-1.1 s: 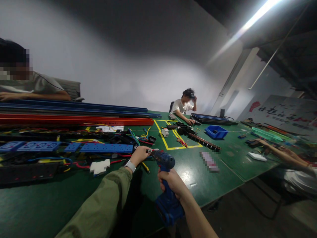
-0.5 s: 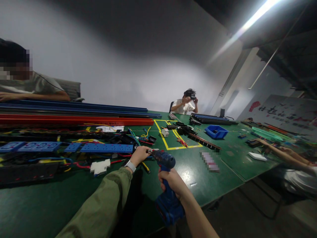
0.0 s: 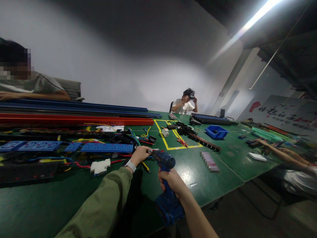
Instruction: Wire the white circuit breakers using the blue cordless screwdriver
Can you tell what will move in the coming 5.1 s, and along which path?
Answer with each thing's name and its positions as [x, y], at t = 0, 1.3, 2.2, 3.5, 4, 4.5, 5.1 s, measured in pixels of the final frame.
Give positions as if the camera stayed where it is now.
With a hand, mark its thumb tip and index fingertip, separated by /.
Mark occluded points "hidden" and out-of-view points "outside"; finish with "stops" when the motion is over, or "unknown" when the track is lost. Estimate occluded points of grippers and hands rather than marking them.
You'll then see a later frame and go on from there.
blue cordless screwdriver: [167, 183] [167, 183] [169, 185] [185, 146] stops
white circuit breaker: [150, 152] [150, 152] [151, 152] [150, 146] stops
short red wire: hidden hidden hidden hidden [186, 143] [188, 143] [167, 147]
right hand: [160, 175]/[160, 175] [160, 175]/[160, 175] [162, 179]/[161, 173] [188, 144]/[188, 139] [185, 144]/[185, 144] [190, 144]/[190, 143] [171, 151]/[167, 147]

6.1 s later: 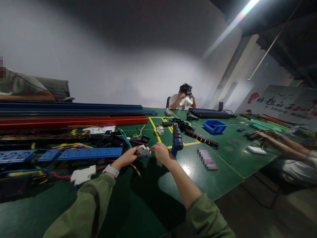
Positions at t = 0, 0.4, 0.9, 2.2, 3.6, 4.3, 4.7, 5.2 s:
blue cordless screwdriver: [176, 145] [176, 145] [176, 145] [171, 164] [168, 187] stops

